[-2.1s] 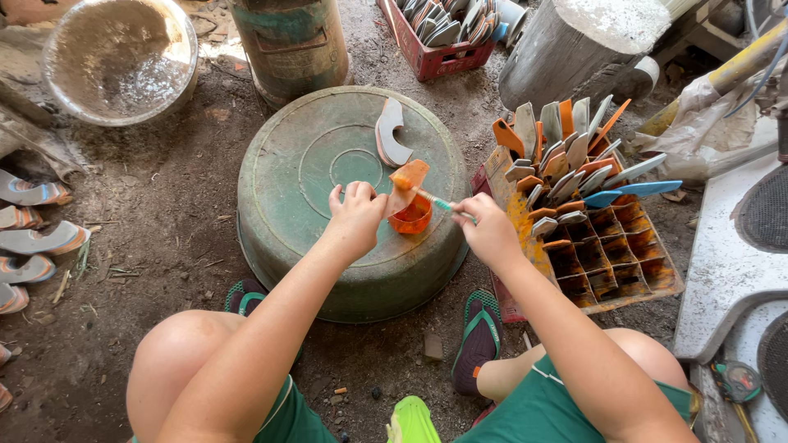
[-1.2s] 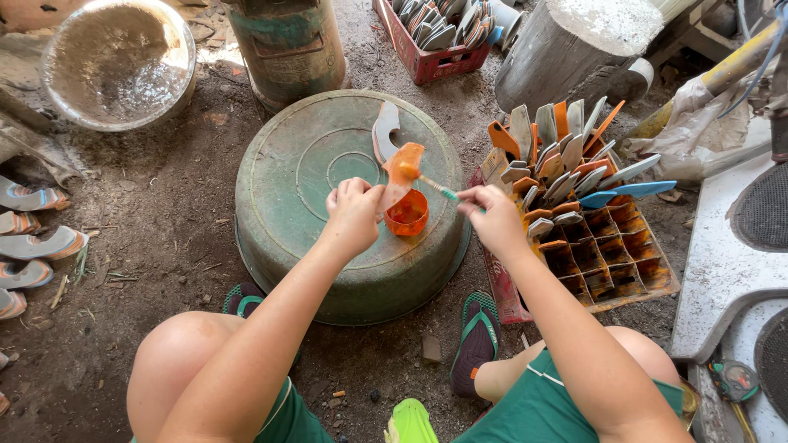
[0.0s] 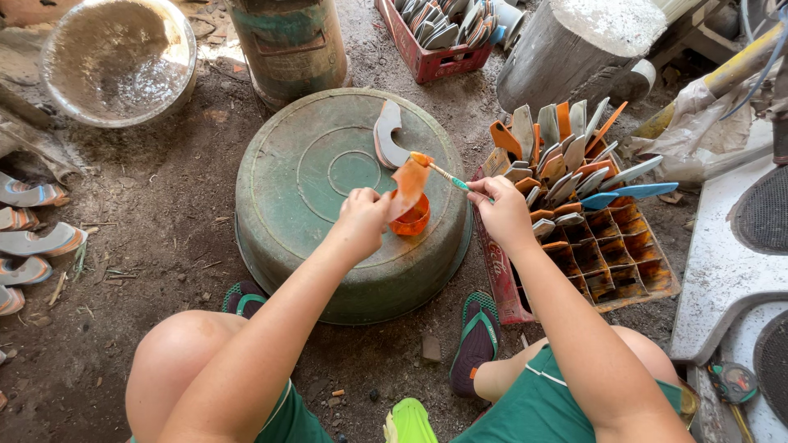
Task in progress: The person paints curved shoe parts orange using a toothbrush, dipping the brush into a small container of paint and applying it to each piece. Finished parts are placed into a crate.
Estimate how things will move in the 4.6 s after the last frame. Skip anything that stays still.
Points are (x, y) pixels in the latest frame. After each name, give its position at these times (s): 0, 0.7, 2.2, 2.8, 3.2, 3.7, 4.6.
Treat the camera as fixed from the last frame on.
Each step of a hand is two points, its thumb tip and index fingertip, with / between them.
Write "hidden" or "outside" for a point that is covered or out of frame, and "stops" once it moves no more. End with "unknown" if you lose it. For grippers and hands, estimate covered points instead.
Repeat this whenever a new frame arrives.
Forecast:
green and white toothbrush: (448, 176) (453, 172) (416, 204) (434, 179) (433, 176) (452, 153) (463, 130)
curved orange shoe part: (408, 186) (403, 183) (385, 168) (397, 163) (390, 166) (389, 159) (415, 162)
left hand: (379, 227)/(389, 195) (372, 226)/(384, 205) (379, 201)/(333, 166) (381, 201)/(345, 150) (375, 207)/(338, 149) (400, 203)/(334, 145) (407, 199)/(390, 151)
right hand: (468, 196)/(469, 187) (476, 193)/(474, 183) (448, 219)/(440, 211) (456, 201)/(455, 193) (457, 197)/(456, 187) (441, 189)/(455, 179) (430, 171)/(449, 161)

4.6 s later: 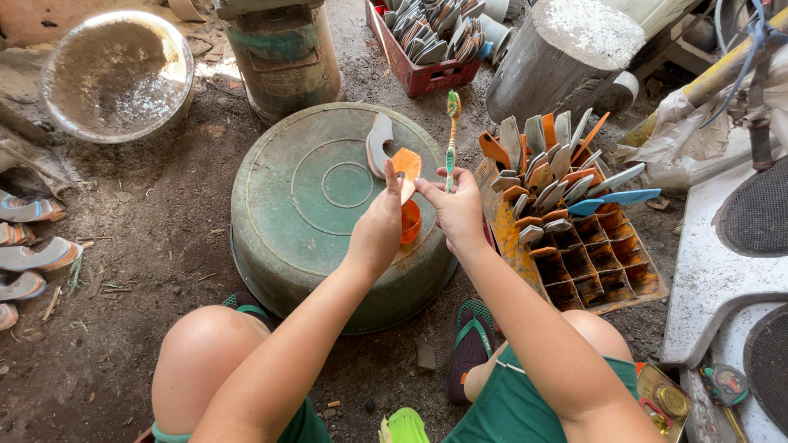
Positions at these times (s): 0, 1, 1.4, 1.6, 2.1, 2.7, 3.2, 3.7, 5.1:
green and white toothbrush: (452, 141) (438, 143) (431, 143) (431, 144) (409, 219) (443, 217) (453, 179) (422, 212) (403, 207)
curved orange shoe part: (406, 172) (426, 205) (420, 206) (416, 204) (366, 200) (367, 195) (357, 190) (359, 193) (373, 177)
left hand: (400, 209)/(382, 162) (388, 229)/(399, 181) (383, 220)/(390, 182) (378, 213)/(385, 183) (353, 239)/(330, 193) (369, 239)/(342, 218) (361, 232)/(335, 212) (366, 234)/(338, 216) (374, 221)/(346, 201)
right hand: (421, 180)/(440, 171) (438, 192)/(439, 156) (428, 193)/(428, 161) (422, 187)/(430, 153) (426, 220)/(426, 221) (466, 220)/(459, 222) (477, 207)/(472, 197) (436, 230)/(438, 215) (415, 232)/(415, 223)

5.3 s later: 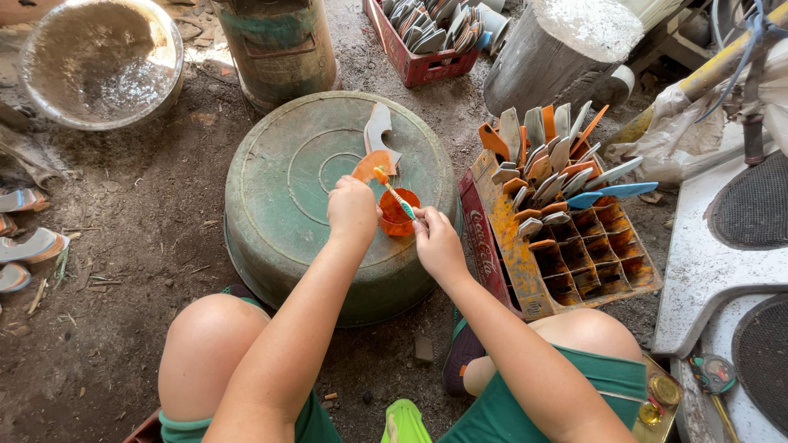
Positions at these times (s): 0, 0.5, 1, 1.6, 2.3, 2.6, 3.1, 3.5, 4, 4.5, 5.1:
green and white toothbrush: (400, 201) (419, 188) (395, 203) (407, 193) (427, 193) (435, 177) (422, 177) (413, 180) (433, 170) (405, 210) (449, 196)
curved orange shoe part: (371, 167) (381, 171) (386, 175) (378, 166) (365, 154) (375, 155) (381, 163) (383, 163) (358, 155) (373, 236) (378, 230)
left hand: (374, 210)/(349, 194) (373, 216)/(351, 193) (373, 217)/(347, 157) (368, 208)/(334, 148) (350, 196)/(333, 156) (366, 201)/(345, 163) (371, 208)/(343, 148) (374, 209)/(343, 142) (355, 201)/(332, 172) (356, 230)/(384, 234) (359, 222)/(383, 227)
right hand: (420, 220)/(420, 211) (431, 212)/(432, 205) (417, 221)/(417, 214) (420, 218)/(420, 210) (457, 209)/(447, 208) (463, 194)/(456, 183) (452, 194)/(446, 184) (447, 195)/(438, 187) (462, 177)/(456, 172) (427, 204)/(428, 205) (479, 198)/(472, 198)

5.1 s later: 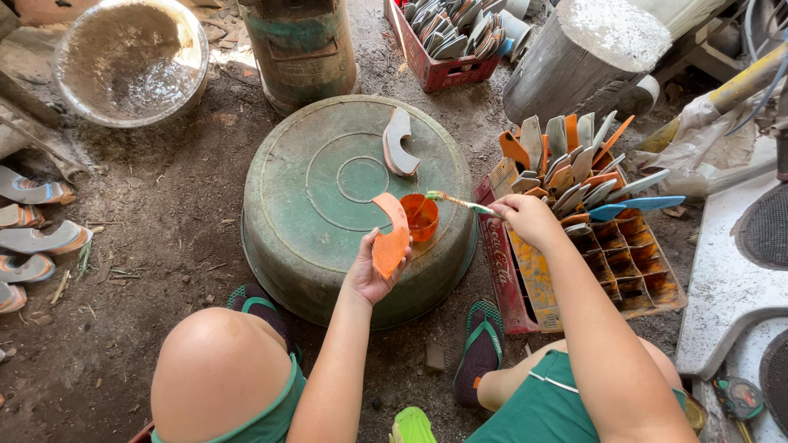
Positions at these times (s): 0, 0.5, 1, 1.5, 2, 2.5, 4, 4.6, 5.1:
green and white toothbrush: (465, 203) (465, 199) (452, 204) (448, 221) (454, 211) (455, 198) (449, 196) (445, 190) (442, 202)
curved orange shoe part: (393, 236) (393, 230) (398, 234) (397, 238) (404, 241) (413, 249) (401, 248) (392, 241) (389, 246)
left hand: (374, 228)/(398, 233) (370, 222)/(400, 224) (377, 222)/(410, 229) (375, 226)/(410, 232) (379, 228)/(412, 237) (392, 235)/(421, 244) (378, 236)/(407, 246) (372, 226)/(398, 238) (370, 230)/(395, 242)
right hand: (496, 206)/(490, 206) (496, 205)/(492, 199) (479, 215)/(475, 208) (486, 220)/(474, 213) (488, 211)/(477, 205) (491, 203)/(482, 194) (482, 203)/(473, 195) stops

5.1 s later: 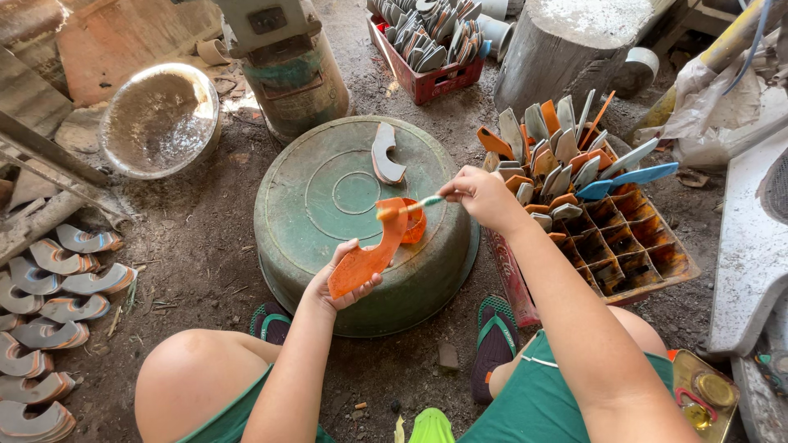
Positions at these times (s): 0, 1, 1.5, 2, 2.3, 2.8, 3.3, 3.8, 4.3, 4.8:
green and white toothbrush: (417, 204) (407, 235) (410, 214) (404, 208) (416, 215) (437, 228) stops
curved orange shoe part: (376, 252) (372, 245) (357, 238) (346, 203) (362, 145) (499, 143) hidden hidden hidden hidden
left hand: (354, 239)/(382, 248) (350, 235)/(379, 244) (334, 232)/(366, 235) (348, 207)/(324, 186) (356, 190)/(329, 120) (459, 158)/(500, 107) (602, 222)/(643, 207) (598, 232)/(631, 224) (596, 236)/(654, 237) (598, 242)/(654, 236)
right hand: (453, 194)/(441, 191) (441, 213)/(431, 211) (442, 214)/(434, 207) (423, 203)/(423, 206) (405, 214)/(404, 212) (517, 200)/(524, 182) (651, 228)/(657, 221) (634, 239)/(636, 238) (640, 248)/(630, 246) (634, 247)/(634, 249)

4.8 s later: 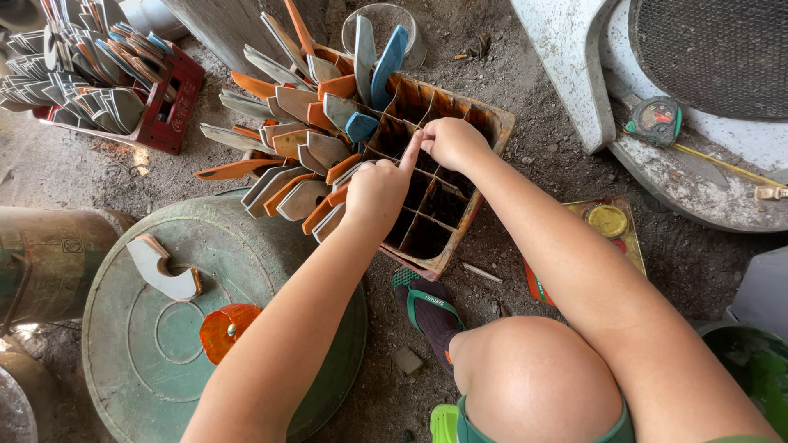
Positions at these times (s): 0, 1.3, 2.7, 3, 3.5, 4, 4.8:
curved orange shoe part: hidden (371, 191) (361, 184) (369, 169) (355, 175) (362, 171) (355, 179)
left hand: (383, 180)/(417, 134) (344, 208)/(337, 196) outside outside outside outside/(75, 442) outside/(99, 434)
right hand: (422, 147)/(426, 145) (394, 166)/(393, 163) (363, 174)/(364, 162) (373, 156)/(374, 149) (360, 166)/(351, 151) (365, 161)/(366, 151) (360, 165)/(356, 161)

